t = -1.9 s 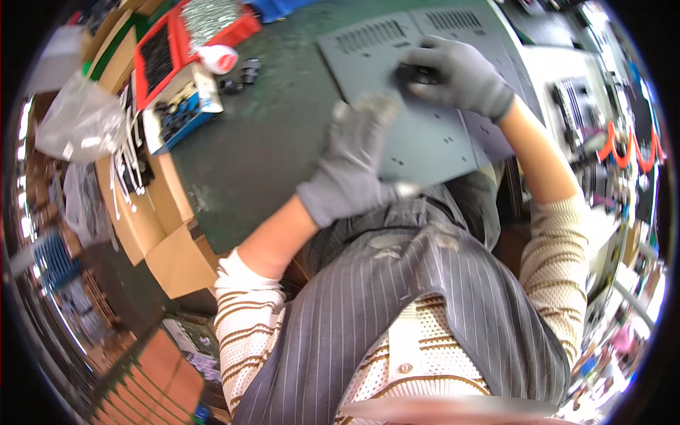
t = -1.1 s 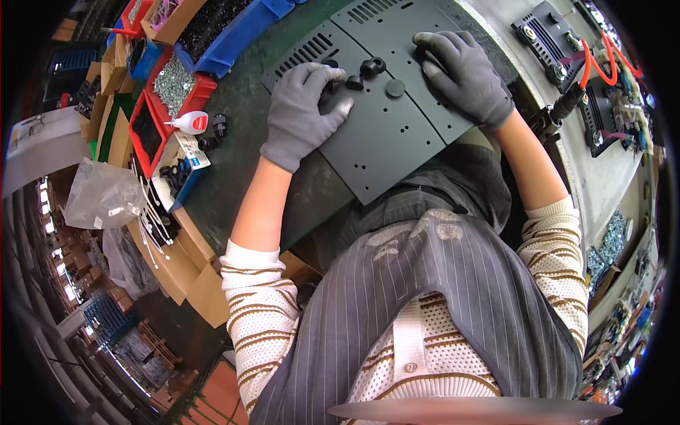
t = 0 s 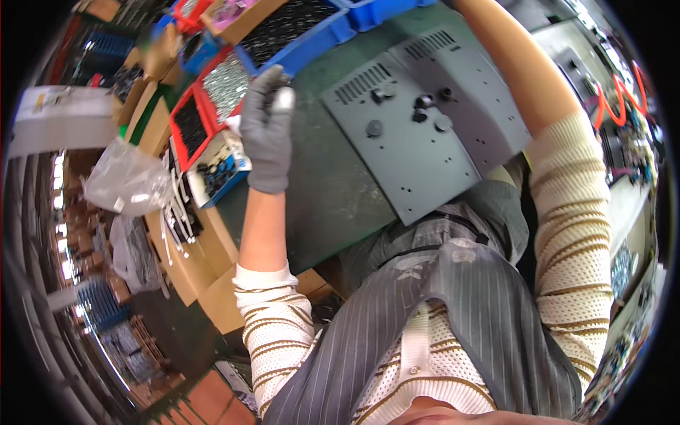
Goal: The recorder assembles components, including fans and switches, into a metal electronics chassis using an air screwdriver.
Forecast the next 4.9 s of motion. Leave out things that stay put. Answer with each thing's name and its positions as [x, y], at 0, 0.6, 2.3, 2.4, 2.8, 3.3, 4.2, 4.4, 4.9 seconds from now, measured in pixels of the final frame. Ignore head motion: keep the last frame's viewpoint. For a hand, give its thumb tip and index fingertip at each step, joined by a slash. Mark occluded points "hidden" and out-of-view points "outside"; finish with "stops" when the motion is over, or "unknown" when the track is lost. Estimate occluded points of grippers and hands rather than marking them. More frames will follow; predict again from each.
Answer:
air screwdriver: [582, 143] [582, 143] [625, 167] [609, 146] [511, 100] [508, 123] [480, 61] [415, 50] [318, 58]
handful of silver screws: hidden hidden [215, 150] [260, 155] [371, 186] [384, 189] hidden hidden hidden
black rubber foot: [377, 96] [377, 96] [377, 96] [377, 96] [377, 96] [377, 96] [364, 97] [330, 92] [338, 101]
silver screw: hidden hidden hidden hidden hidden [398, 163] [417, 124] [385, 109] [329, 97]
left hand: [295, 88]/[284, 67] [262, 85]/[246, 73] [199, 129]/[208, 113] [246, 132]/[261, 114] [367, 149]/[386, 142] [384, 155]/[406, 147] [371, 105]/[361, 89] [341, 99]/[331, 86] [351, 105]/[338, 95]
right hand: outside [546, 178]/[536, 176] unknown

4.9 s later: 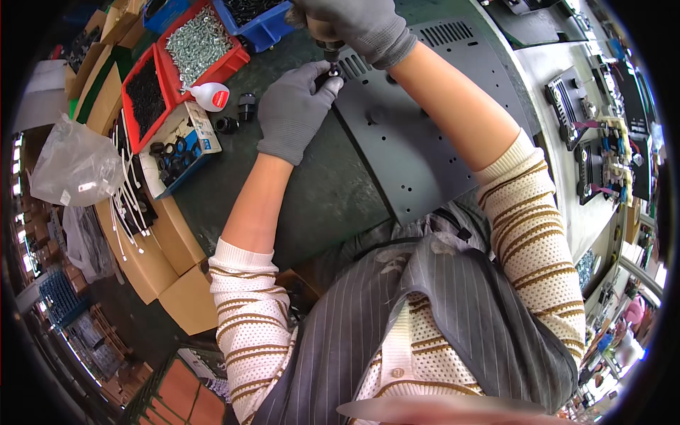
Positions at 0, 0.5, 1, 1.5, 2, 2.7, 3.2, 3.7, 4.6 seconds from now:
air screwdriver: [327, 21] outside outside [525, 55] [572, 146] [552, 114] [530, 58] outside [458, 8]
handful of silver screws: hidden hidden hidden [296, 134] [392, 168] hidden hidden hidden hidden
black rubber foot: [399, 75] [399, 75] [399, 75] [399, 75] [399, 75] [399, 75] [358, 44] [391, 52] [396, 46]
left hand: [342, 82]/[325, 68] [337, 78]/[323, 68] [333, 75]/[321, 65] [298, 108]/[313, 87] [391, 129]/[419, 130] [429, 135]/[435, 152] [372, 47]/[348, 33] [401, 53]/[387, 39] [408, 49]/[394, 31]
right hand: outside [274, 11]/outside [274, 16]/outside [524, 64]/[475, 7] [580, 148]/[590, 109] [593, 114]/[571, 67] [558, 44]/[536, 18] outside outside

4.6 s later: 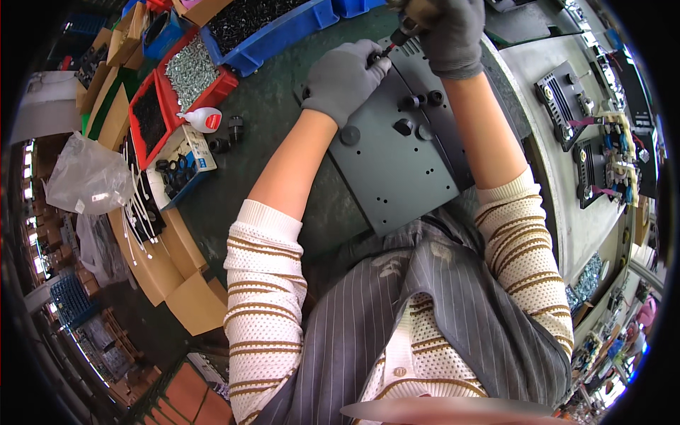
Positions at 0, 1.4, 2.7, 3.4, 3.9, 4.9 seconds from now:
air screwdriver: [420, 15] [495, 67] [519, 62] outside outside [556, 116]
handful of silver screws: hidden [349, 160] hidden hidden [305, 75] [378, 175]
left hand: [388, 61]/[375, 44] [345, 128]/[373, 117] [371, 81]/[357, 86] [381, 67]/[369, 56] [308, 50]/[320, 41] [375, 122]/[410, 128]
right hand: outside [540, 81]/[535, 16] [548, 56]/[519, 17] outside [344, 2]/outside [549, 120]/[536, 57]

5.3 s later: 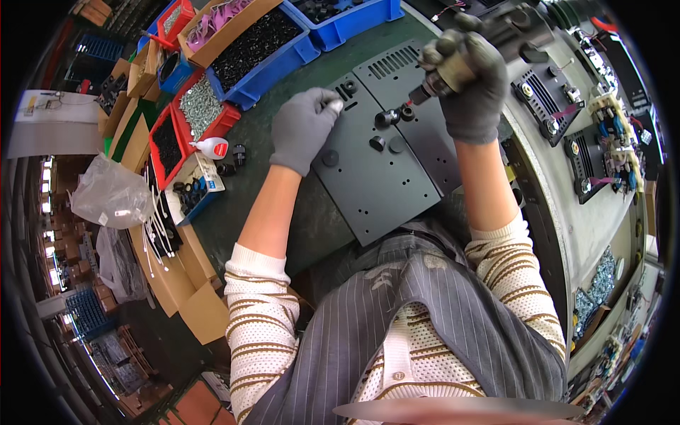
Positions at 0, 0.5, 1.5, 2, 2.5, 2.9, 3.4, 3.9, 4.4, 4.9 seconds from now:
air screwdriver: [483, 53] [476, 43] [395, 2] [362, 0] outside [508, 45] [522, 63] [524, 70] [539, 95] [556, 130]
handful of silver screws: [349, 149] [343, 112] hidden hidden hidden hidden hidden hidden [387, 145] [400, 157]
black rubber foot: [382, 120] [382, 120] [367, 76] stops
left hand: [342, 108]/[335, 102] [339, 78]/[355, 86] [378, 78]/[367, 70] [376, 78]/[362, 74] [378, 76]/[373, 67] [398, 81]/[395, 76] [349, 82]/[355, 78] [396, 90]/[393, 82] [386, 114]/[403, 114] [403, 121]/[425, 124]
right hand: [488, 45]/[459, 21] [477, 34]/[454, 14] outside [336, 23]/[343, 11] outside [495, 45]/[477, 16] [517, 57]/[500, 31] [515, 73]/[496, 39] [523, 100]/[510, 53] [546, 135]/[540, 78]

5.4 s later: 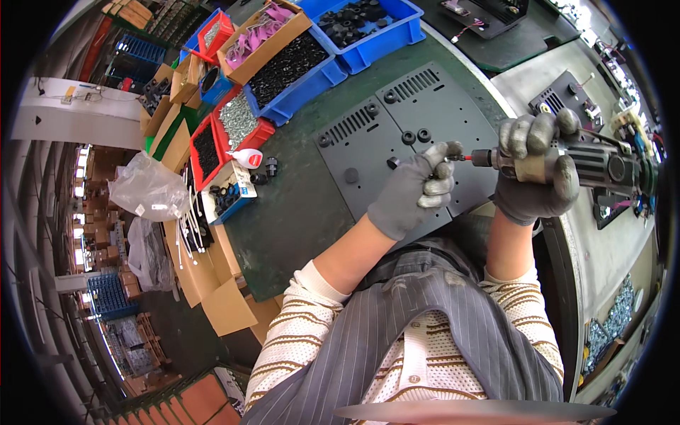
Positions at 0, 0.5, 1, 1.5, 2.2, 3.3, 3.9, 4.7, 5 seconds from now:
air screwdriver: [568, 166] [552, 131] [518, 82] [446, 36] outside [504, 168] [490, 193] [578, 159] [558, 146]
handful of silver screws: [431, 178] hidden hidden hidden hidden [359, 193] [389, 212] hidden hidden
black rubber foot: [408, 138] [408, 138] [408, 138] [408, 138] [408, 138] [408, 138] [408, 138] [456, 136] [505, 168]
black rubber foot: [423, 136] [420, 137] [422, 91] [439, 73] [437, 72] [408, 104] hidden hidden hidden
silver screw: [450, 158] [459, 160] [465, 120] [438, 69] hidden hidden hidden hidden hidden
silver screw: hidden hidden hidden hidden hidden hidden [401, 192] [509, 179] [512, 170]
left hand: [438, 146]/[460, 152] [430, 146]/[430, 136] [428, 97]/[421, 83] [445, 77]/[437, 68] [449, 77]/[440, 71] [362, 160]/[377, 152] [392, 180]/[414, 182] [460, 144]/[456, 125] [507, 174]/[503, 157]
right hand: [572, 177]/[565, 113] [577, 124]/[552, 89] [529, 61]/[523, 44] [433, 7]/[439, 2] [418, 17]/[420, 6] [522, 178]/[494, 104] [508, 210]/[496, 123] [599, 149]/[589, 115] [564, 127]/[566, 103]

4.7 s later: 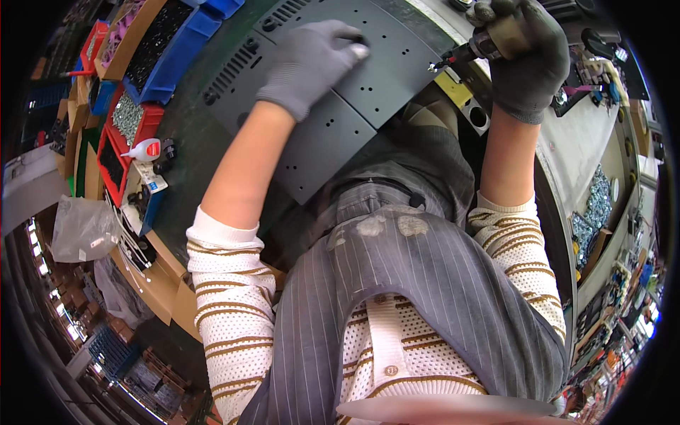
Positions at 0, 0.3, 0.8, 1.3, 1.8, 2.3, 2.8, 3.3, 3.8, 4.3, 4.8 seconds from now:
air screwdriver: [521, 30] [489, 21] [473, 11] [476, 18] [485, 55] [482, 42] [498, 56] [449, 43] [419, 25] [438, 39] [375, 50]
handful of silver screws: hidden hidden hidden [299, 95] [334, 131] hidden hidden hidden hidden [290, 123] [293, 141]
black rubber foot: [356, 42] [427, 64] [433, 63] [432, 62] [432, 62] [432, 62] [432, 62] hidden hidden hidden hidden
black rubber foot: [308, 87] [308, 87] [308, 87] [308, 87] [308, 87] [305, 74] [303, 62] [374, 114] stops
silver screw: hidden hidden hidden hidden [352, 102] [364, 106] [390, 109] [372, 111] stops
left hand: [364, 49]/[354, 32] [431, 71]/[422, 54] [427, 61]/[419, 43] [301, 57]/[324, 48] [329, 99]/[354, 88] [343, 100]/[344, 84] [310, 64]/[293, 55] [386, 118]/[374, 101] [385, 118]/[371, 102] [287, 94]/[308, 81] [288, 108]/[300, 92]
right hand: [548, 15]/outside outside [441, 0]/outside outside [493, 67]/outside [532, 28]/outside [543, 57]/[527, 9] [428, 62]/[419, 8] [380, 69]/[363, 32] [432, 48]/outside [390, 30]/outside

